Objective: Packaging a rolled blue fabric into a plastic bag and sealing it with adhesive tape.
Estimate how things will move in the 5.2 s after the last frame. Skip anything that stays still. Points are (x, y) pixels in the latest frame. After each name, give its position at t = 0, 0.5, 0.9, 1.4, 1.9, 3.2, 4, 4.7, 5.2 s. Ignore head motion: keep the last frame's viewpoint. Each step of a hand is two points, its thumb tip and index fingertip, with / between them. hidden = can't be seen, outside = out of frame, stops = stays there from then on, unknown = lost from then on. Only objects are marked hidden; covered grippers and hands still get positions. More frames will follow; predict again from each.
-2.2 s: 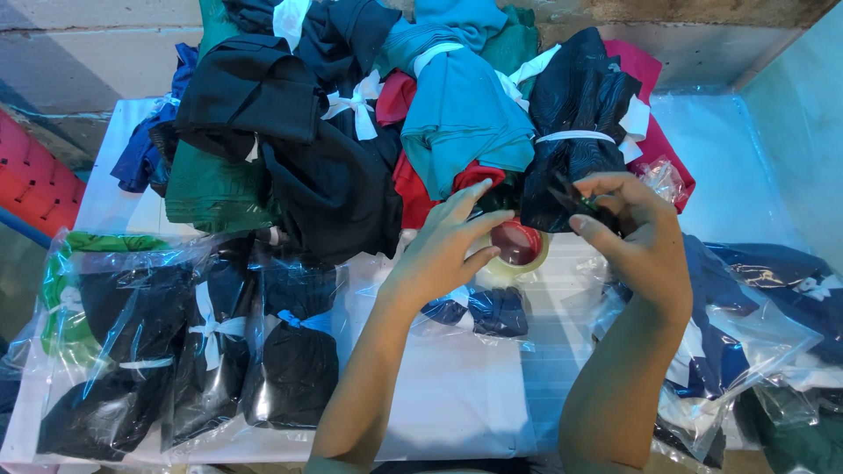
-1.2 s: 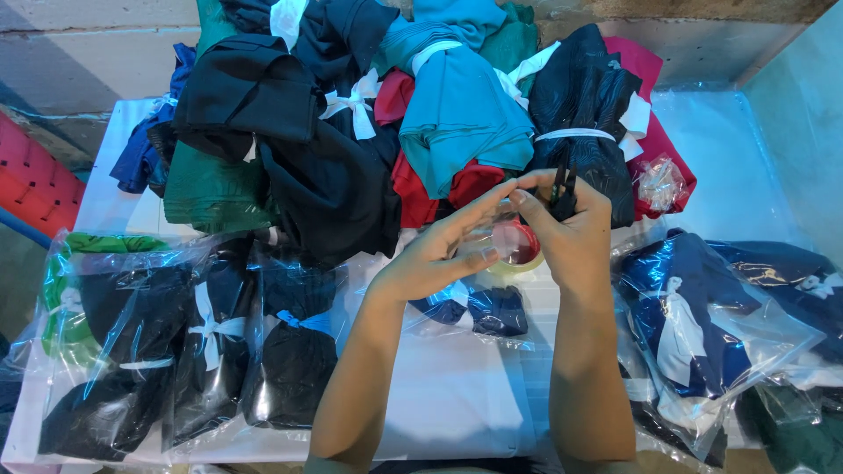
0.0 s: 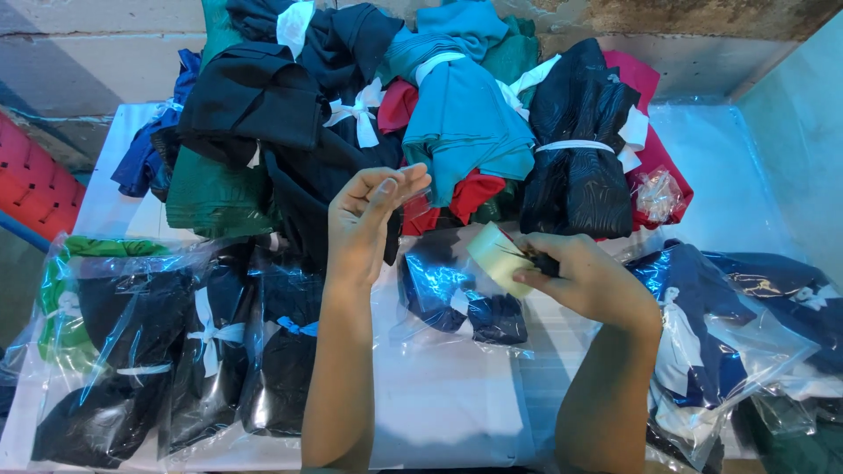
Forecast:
roll of clear tape with red core: (501, 258) (651, 204) (650, 251) (657, 251) (660, 283) (589, 267) (602, 269) stops
black thread snips: (535, 259) (682, 224) (664, 249) (713, 236) (731, 252) (621, 257) (614, 268) stops
strip of clear tape: (416, 198) (460, 224) (465, 230) (465, 225) (457, 225) (464, 212) (476, 234) (476, 207) (493, 208)
left hand: (393, 183)/(405, 173) (471, 227)/(472, 228) (487, 234)/(483, 234) (479, 230)/(485, 220) (470, 230)/(478, 219) (455, 215)/(472, 189) (471, 251)/(485, 187) (440, 237)/(463, 152) (470, 231)/(463, 162)
right hand: (515, 270)/(506, 246) (648, 229)/(667, 205) (642, 264)/(653, 246) (671, 236)/(708, 249) (695, 272)/(739, 244) (613, 269)/(613, 246) (492, 224)/(476, 217) (499, 208)/(481, 206) (512, 212)/(498, 220)

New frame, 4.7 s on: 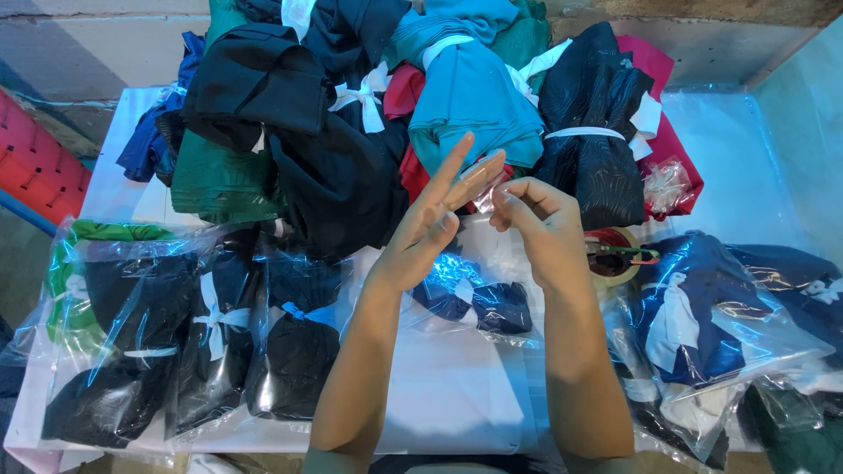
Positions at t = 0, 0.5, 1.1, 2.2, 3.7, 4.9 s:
strip of clear tape: (485, 192) (502, 194) (559, 175) (506, 212) (483, 249) (473, 286)
left hand: (449, 220)/(474, 134) (478, 216)/(473, 145) (402, 171)/(403, 171) (450, 261)/(444, 261) (448, 264)/(441, 260) (458, 275)/(446, 259)
right hand: (508, 194)/(489, 192) (521, 198)/(507, 206) (590, 188)/(576, 203) (496, 253)/(514, 203) (488, 265)/(497, 261) (481, 301)/(481, 306)

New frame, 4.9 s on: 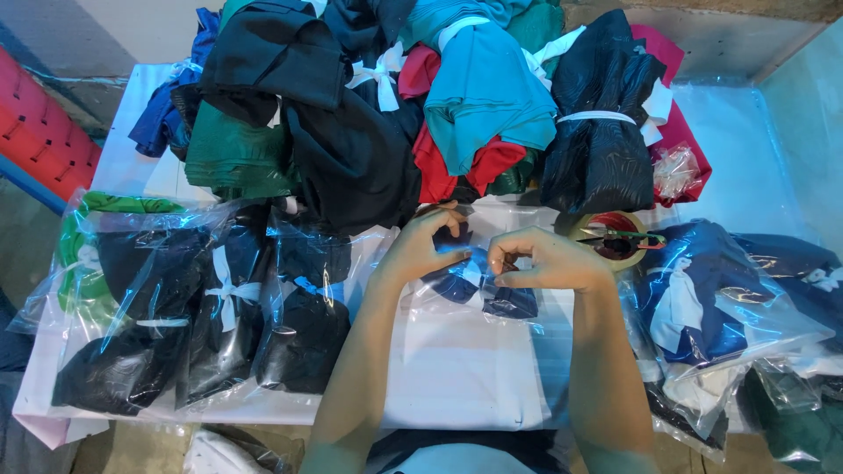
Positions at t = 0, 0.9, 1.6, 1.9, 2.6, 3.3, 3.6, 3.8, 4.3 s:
left hand: (468, 254)/(456, 238) (467, 256)/(457, 239) (467, 254)/(458, 237) (464, 254)/(458, 237) (473, 286)/(466, 241) (469, 259)/(465, 234) stops
right hand: (492, 276)/(493, 280) (473, 277)/(473, 233) (481, 257)/(480, 243) (476, 257)/(484, 246) (479, 273)/(486, 236) (476, 296)/(470, 232) (473, 258)/(483, 233) (482, 237)/(492, 229) (467, 240)/(484, 229)

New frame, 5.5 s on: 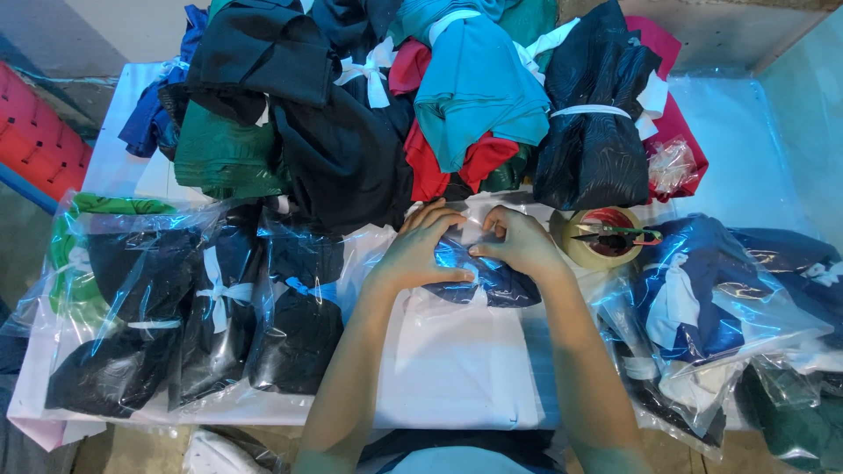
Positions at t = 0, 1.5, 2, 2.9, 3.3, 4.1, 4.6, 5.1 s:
left hand: (472, 279)/(464, 223) (430, 201)/(447, 201) (442, 209)/(441, 222) (442, 206)/(466, 227) (444, 209)/(467, 223) (460, 225)/(469, 229) (463, 226)/(469, 223) (463, 230)/(459, 210)
right hand: (471, 253)/(484, 231) (457, 229)/(460, 216) (459, 226)/(457, 221) (460, 229)/(467, 223) (465, 220)/(466, 222) (700, 165)/(706, 167) (658, 192)/(663, 178) (511, 239)/(532, 231)

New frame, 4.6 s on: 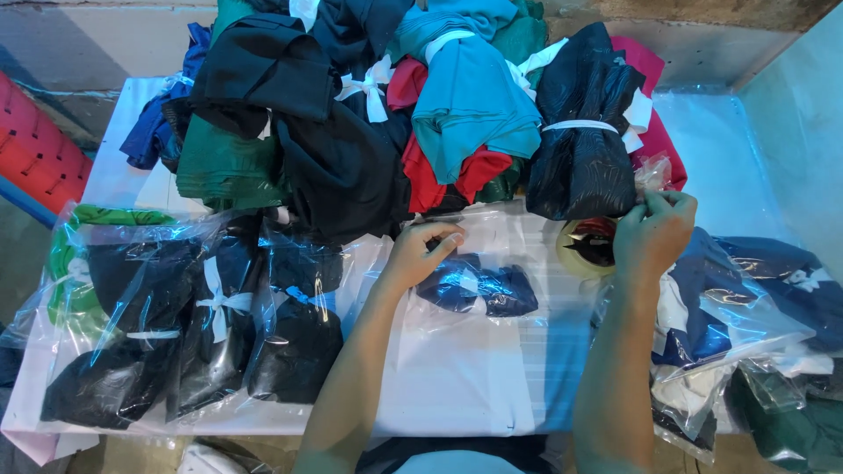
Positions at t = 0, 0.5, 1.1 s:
left hand: (459, 236)/(465, 233) (459, 240)/(455, 221) (423, 208)/(426, 193)
right hand: (645, 203)/(649, 190) (506, 249)/(525, 241) (535, 230)/(530, 236)

